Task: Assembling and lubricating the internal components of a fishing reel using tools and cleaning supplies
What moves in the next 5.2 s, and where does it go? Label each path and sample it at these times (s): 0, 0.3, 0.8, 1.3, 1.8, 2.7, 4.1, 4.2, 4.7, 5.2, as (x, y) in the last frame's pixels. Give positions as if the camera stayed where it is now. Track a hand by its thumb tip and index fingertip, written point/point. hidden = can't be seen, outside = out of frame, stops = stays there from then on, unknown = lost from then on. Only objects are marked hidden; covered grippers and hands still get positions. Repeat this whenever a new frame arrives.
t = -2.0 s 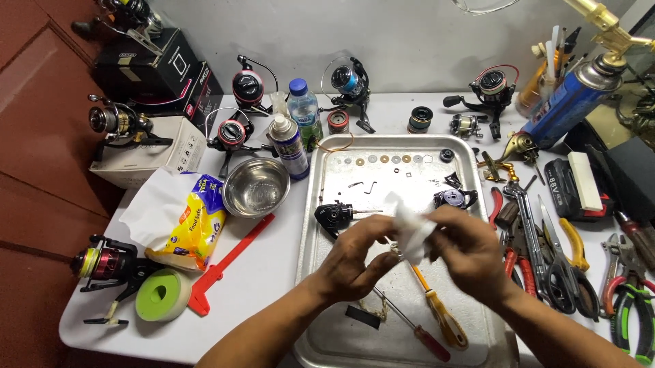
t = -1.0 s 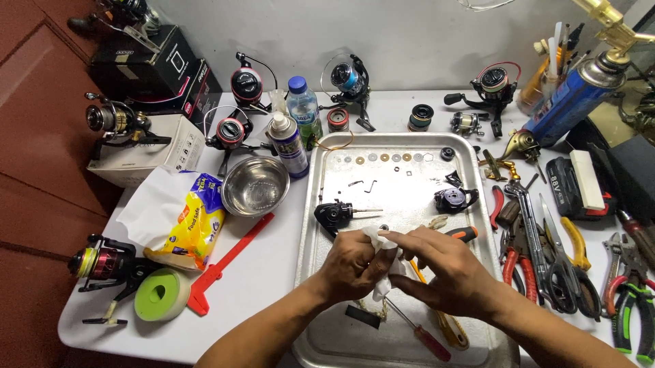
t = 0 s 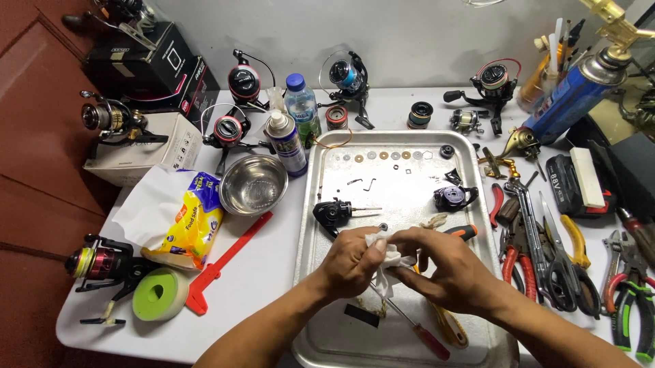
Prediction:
crumpled white tissue: (388, 262) (393, 256) (385, 252) (382, 248) (386, 246) (412, 219) (392, 257) (394, 258) (388, 241) (390, 233)
left hand: (384, 244)/(365, 272) (388, 243)/(383, 266) (391, 244)/(379, 263) (397, 247)/(391, 266) (393, 255)/(389, 264) (397, 257)/(403, 218) (401, 256)/(372, 271) (395, 249)/(368, 267) (392, 235)/(379, 256) (393, 233)/(398, 235)
right hand: (395, 272)/(390, 241) (397, 269)/(395, 240) (399, 264)/(395, 254) (394, 267)/(395, 255) (396, 268)/(398, 230) (425, 220)/(419, 213) (396, 255)/(392, 247) (394, 253)/(394, 251) (398, 256)/(389, 224) (400, 248)/(391, 228)

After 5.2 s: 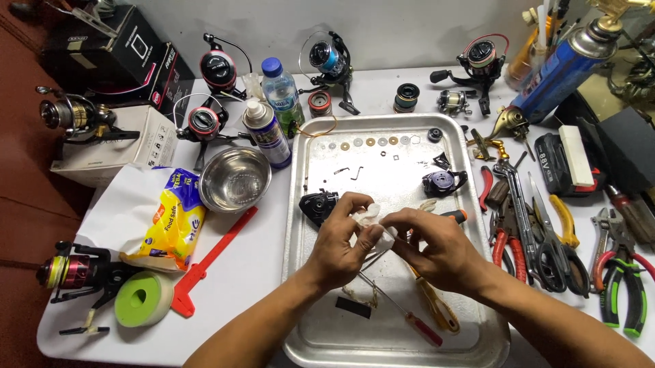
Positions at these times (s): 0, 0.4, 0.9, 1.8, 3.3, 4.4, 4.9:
crumpled white tissue: (374, 227) (376, 236) (388, 249) (571, 156) (503, 232) stops
left hand: (378, 226)/(383, 226) (384, 233)/(367, 247) (393, 243)/(372, 256) (335, 212)/(336, 204) (317, 199)/(312, 212) (333, 214)/(324, 185) (333, 206)/(327, 185)
right hand: (387, 240)/(376, 220) (391, 249)/(378, 220) (393, 259)/(395, 250) (567, 150)/(580, 147) (441, 191)/(447, 163) (463, 180)/(464, 163) (474, 163)/(481, 146)

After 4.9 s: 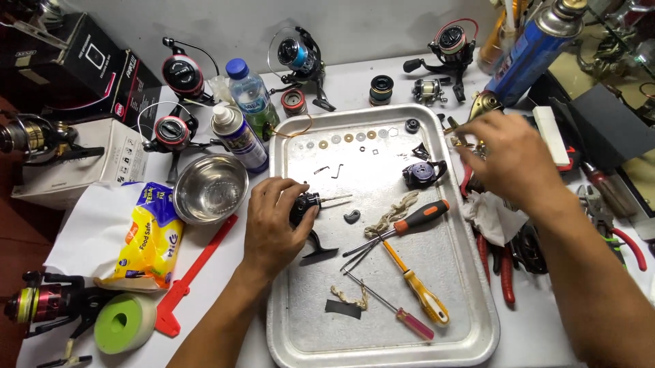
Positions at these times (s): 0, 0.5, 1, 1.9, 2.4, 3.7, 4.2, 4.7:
gold fishing reel body with shaft: (484, 103) (479, 107) (470, 115) (310, 207) (260, 190) (271, 220) (308, 252) (307, 244)
silver spool with red rim: (294, 101) (294, 101) (294, 101) (294, 101) (294, 101) (365, 135) (376, 183) (366, 194)
left hand: (315, 208)/(306, 187) (299, 219)/(307, 208) (301, 217)/(306, 205) (321, 229)/(298, 194) (273, 199)/(255, 174) (283, 230)/(257, 209) (322, 257)/(302, 236) (320, 248)/(305, 226)
right hand: (453, 152)/(458, 134) (496, 111)/(487, 98) (482, 112)/(474, 97) (303, 190)/(298, 199) (310, 103)/(318, 95) (386, 120)/(376, 135) (394, 172)/(373, 177) (381, 184)/(355, 181)

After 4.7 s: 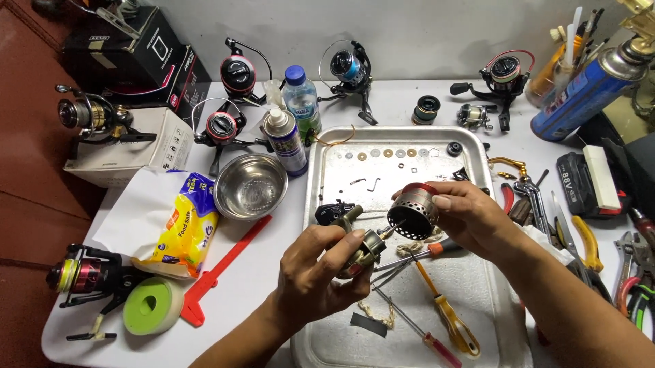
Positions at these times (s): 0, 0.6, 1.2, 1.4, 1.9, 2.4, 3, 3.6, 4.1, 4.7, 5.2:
gold fishing reel body with shaft: (358, 252) (357, 225) (358, 221) (362, 234) (358, 244) (363, 229) (355, 228) (349, 234) stops
silver spool with red rim: (413, 211) (413, 211) (406, 217) (406, 220) (401, 226) (400, 229) (392, 228) (391, 240) (391, 238) (390, 230) (390, 232)
left hand: (367, 258)/(360, 235) (354, 246)/(349, 214) (351, 240)/(353, 210) (367, 256)/(362, 224) (364, 260)/(360, 227) (359, 249)/(361, 218) (356, 240)/(360, 210) (358, 239)/(372, 220) (355, 240)/(367, 219) (349, 239)/(360, 217) (352, 246)/(356, 218)
right hand: (433, 203)/(402, 196) (435, 234)/(419, 181) (424, 244)/(415, 198) (428, 220)/(414, 219) (424, 240)/(396, 209) (411, 259)/(405, 212) (400, 252)/(399, 203) (393, 274)/(404, 219) (401, 272)/(408, 217) (405, 260)/(403, 210) (408, 234)/(404, 228)

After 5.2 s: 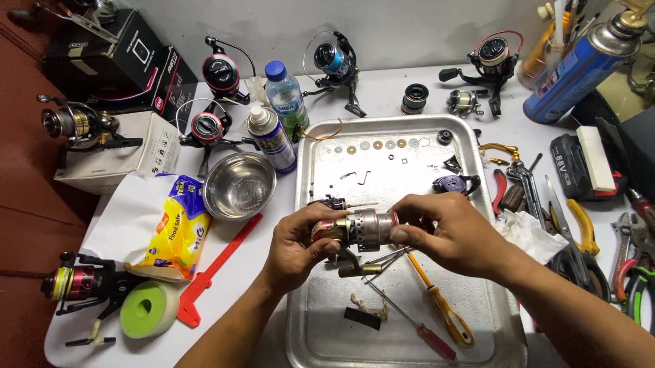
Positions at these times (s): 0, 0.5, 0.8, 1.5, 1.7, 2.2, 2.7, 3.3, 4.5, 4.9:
gold fishing reel body with shaft: (332, 231) (331, 230) (338, 230) (339, 247) (335, 245) (338, 250) (344, 254) (340, 236) (348, 264) (345, 250)
silver spool with red rim: (375, 228) (374, 225) (374, 232) (369, 254) (365, 250) (368, 254) (377, 258) (377, 225) (380, 241) (384, 233)
left hand: (337, 244)/(341, 215) (339, 242)/(341, 214) (345, 239)/(352, 210) (363, 266)/(368, 233) (359, 263)/(363, 228) (361, 268)/(368, 235) (370, 280)/(373, 245) (358, 252)/(340, 222) (371, 290)/(342, 248) (364, 275)/(343, 229)
right hand: (392, 229)/(389, 223) (388, 246)/(382, 212) (379, 260)/(382, 210) (373, 301)/(384, 218) (377, 289)/(369, 222) (377, 286)/(383, 224) (369, 296)/(399, 238) (395, 226)/(387, 227) (399, 254)/(368, 221) (409, 252)/(378, 215)

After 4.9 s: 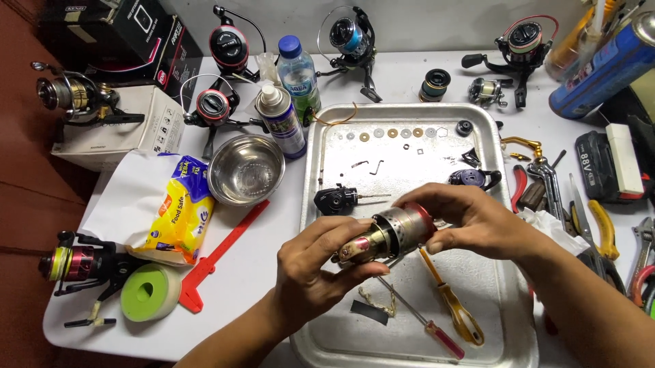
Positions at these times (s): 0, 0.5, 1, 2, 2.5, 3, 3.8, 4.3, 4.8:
gold fishing reel body with shaft: (363, 245) (356, 231) (354, 225) (345, 219) (344, 248) (345, 260) (350, 263) (349, 254) (351, 253)
silver spool with red rim: (403, 228) (401, 222) (395, 227) (484, 187) (437, 201) (436, 216) (430, 214) (418, 214) (409, 215)
left hand: (383, 273)/(363, 222) (377, 257)/(363, 213) (367, 247)/(366, 211) (350, 231)/(355, 206) (357, 265)/(342, 229) (365, 280)/(347, 239) (371, 281)/(350, 243) (373, 270)/(350, 236) (376, 265)/(351, 232)
right hand: (431, 249)/(396, 208) (421, 245)/(408, 198) (412, 259)/(412, 203) (519, 181)/(485, 152) (448, 176)/(405, 198) (438, 187)/(397, 213) (442, 184)/(393, 199) (437, 187)/(388, 192) (432, 192)/(384, 190)

